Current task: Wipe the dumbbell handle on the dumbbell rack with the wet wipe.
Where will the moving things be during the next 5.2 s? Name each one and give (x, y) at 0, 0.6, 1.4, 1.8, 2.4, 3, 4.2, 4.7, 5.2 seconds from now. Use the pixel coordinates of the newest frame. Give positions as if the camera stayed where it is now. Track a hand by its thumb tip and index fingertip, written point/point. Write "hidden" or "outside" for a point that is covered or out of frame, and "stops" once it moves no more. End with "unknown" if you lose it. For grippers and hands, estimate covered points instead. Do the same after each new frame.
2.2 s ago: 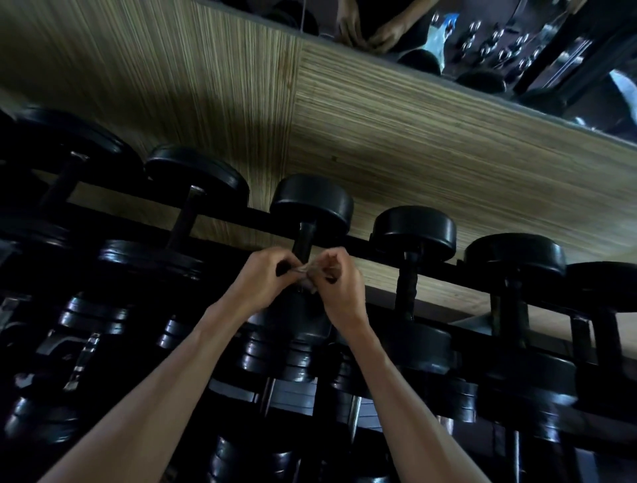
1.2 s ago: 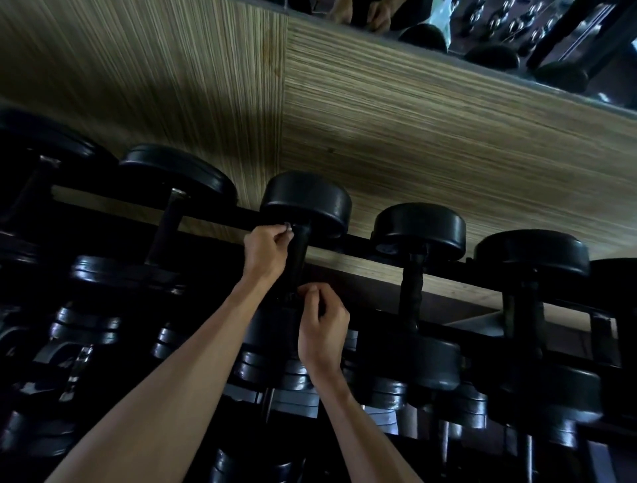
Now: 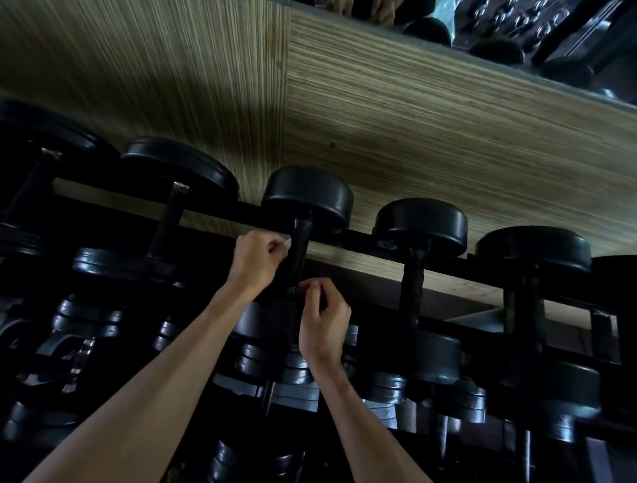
white wet wipe: (286, 244) (287, 250) (282, 271) (287, 277) (291, 277) (298, 252) (270, 286) (276, 285) (285, 293)
left hand: (286, 245)/(289, 247) (288, 250)/(289, 253) (275, 267)/(278, 271) (281, 272)/(283, 275) (286, 265)/(290, 269) (291, 240)/(296, 243) (269, 275)/(271, 269) (245, 278)/(270, 247) (277, 277)/(272, 249)
right hand: (317, 285)/(300, 290) (317, 286)/(300, 290) (317, 288)/(300, 290) (317, 285)/(301, 289) (318, 285)/(302, 290) (317, 286)/(301, 290) (278, 290)/(284, 271) (291, 280)/(284, 280) (284, 280)/(293, 276)

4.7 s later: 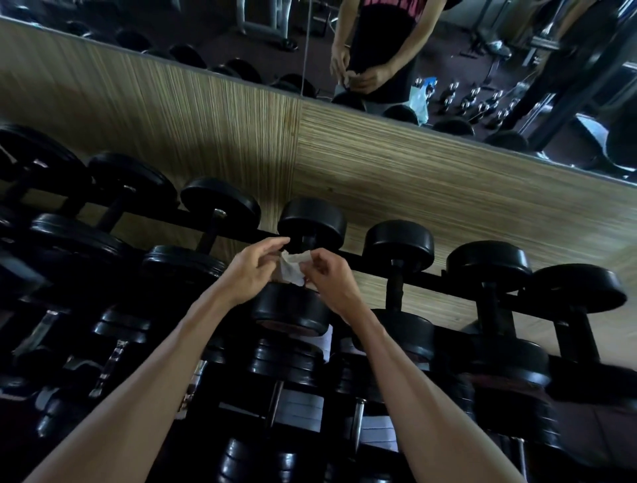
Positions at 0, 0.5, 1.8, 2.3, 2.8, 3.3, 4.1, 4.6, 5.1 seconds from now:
white wet wipe: (292, 268) (299, 270) (303, 270) (307, 259) (302, 265) (307, 265) (294, 271) (244, 272) (219, 250)
left hand: (271, 262)/(288, 242) (294, 258)/(291, 239) (295, 258)/(296, 255) (298, 261)/(296, 248) (297, 259)/(302, 249) (298, 259)/(301, 253) (289, 269)/(288, 252) (215, 265)/(219, 255) (185, 235)/(191, 229)
right hand: (302, 264)/(298, 264) (298, 261)/(304, 260) (310, 265)/(308, 259) (312, 256)/(314, 245) (322, 253)/(310, 251) (312, 254)/(312, 244) (298, 263)/(300, 262) (249, 268)/(247, 266) (221, 242)/(221, 251)

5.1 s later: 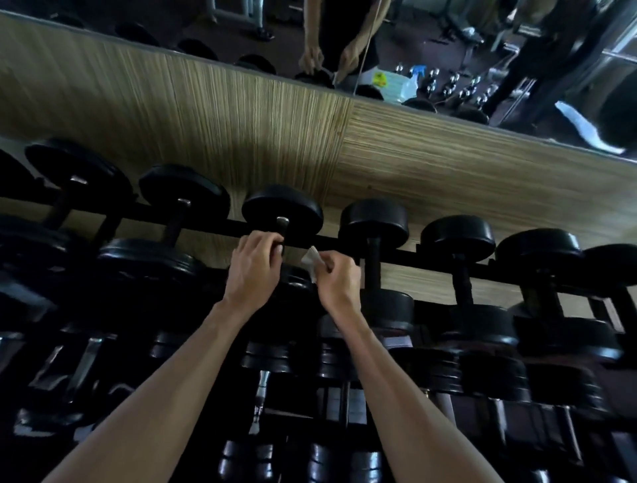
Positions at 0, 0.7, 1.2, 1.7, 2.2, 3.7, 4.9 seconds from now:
white wet wipe: (313, 261) (294, 231) (288, 234) (288, 229) (288, 254) (287, 243) (287, 254)
left hand: (276, 249)/(277, 242) (269, 242)/(274, 237) (259, 241)/(269, 240) stops
right hand: (316, 253)/(313, 262) (299, 228)/(298, 242) (285, 232)/(285, 244) (288, 229)/(282, 237) (284, 254)/(280, 261) (288, 244)/(278, 240) (290, 259)/(282, 260)

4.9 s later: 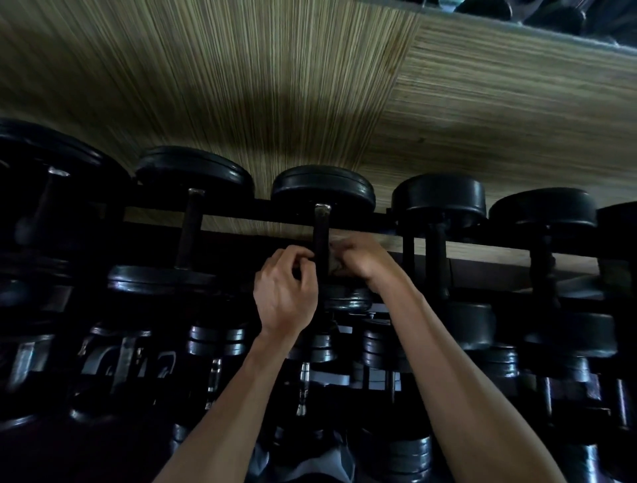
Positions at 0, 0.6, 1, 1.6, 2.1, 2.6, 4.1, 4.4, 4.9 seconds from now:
white wet wipe: (333, 255) (331, 252) (329, 225) (325, 226) (322, 258) (323, 256) (308, 215) (310, 213) (318, 226)
left hand: (303, 259)/(314, 256) (303, 259)/(313, 255) (303, 258)/(313, 254) (302, 259)/(313, 255) (303, 259)/(313, 257) (302, 257)/(311, 254) (308, 218)/(321, 224) (314, 213)/(322, 218) (321, 220)/(322, 223)
right hand: (337, 261)/(327, 262) (334, 249)/(326, 255) (332, 220)/(325, 240) (328, 219)/(326, 242) (327, 255)/(326, 269) (330, 249)/(327, 259) (354, 247)/(343, 245) stops

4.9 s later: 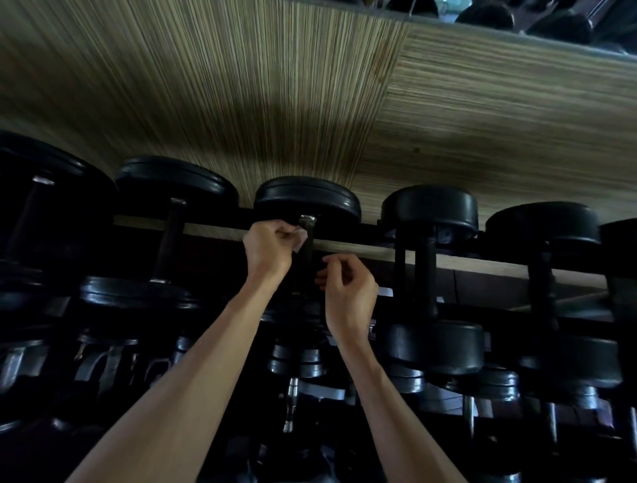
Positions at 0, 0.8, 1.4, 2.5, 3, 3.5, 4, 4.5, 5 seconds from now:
white wet wipe: (300, 238) (291, 239) (294, 255) (289, 283) (275, 273) (191, 266) (172, 258) (172, 263) (174, 253)
left hand: (303, 232)/(303, 235) (294, 230)/(289, 230) (298, 251)/(294, 252) (301, 273)/(292, 274) (277, 268)/(273, 268) (175, 256)/(180, 254) (111, 243)/(132, 243) (101, 245)/(129, 245) (106, 246)/(132, 248)
right hand: (335, 260)/(323, 261) (337, 262)/(324, 261) (340, 261)/(326, 261) (342, 264)/(330, 263) (303, 268)/(305, 251) (205, 256)/(207, 251) (171, 246)/(173, 260) (172, 258)/(169, 273) (179, 251)/(160, 263)

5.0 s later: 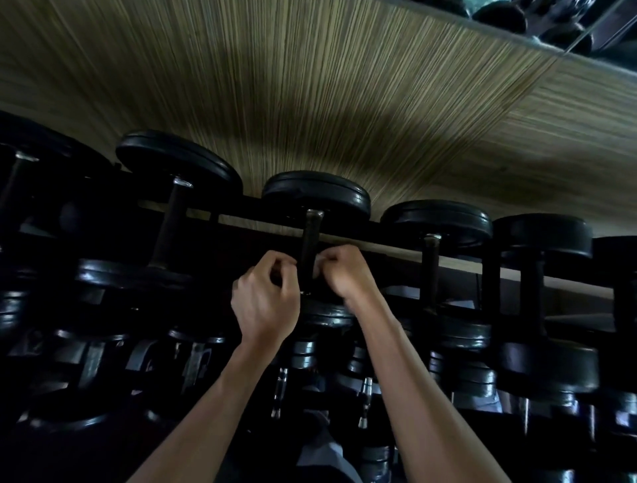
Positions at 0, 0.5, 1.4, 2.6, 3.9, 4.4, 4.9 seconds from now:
white wet wipe: (317, 266) (317, 258) hidden hidden (308, 234) (308, 220) (306, 222)
left hand: (283, 262)/(296, 263) (282, 262)/(294, 262) (283, 263)/(296, 263) (283, 263)/(297, 264) (313, 227)/(303, 231) (307, 219)/(305, 220) (303, 222)/(306, 235)
right hand: (319, 263)/(309, 276) (325, 267)/(314, 271) (330, 227)/(319, 236) (326, 220)/(313, 229) (336, 251)/(326, 244) (335, 260)/(319, 262) (339, 262)/(322, 265)

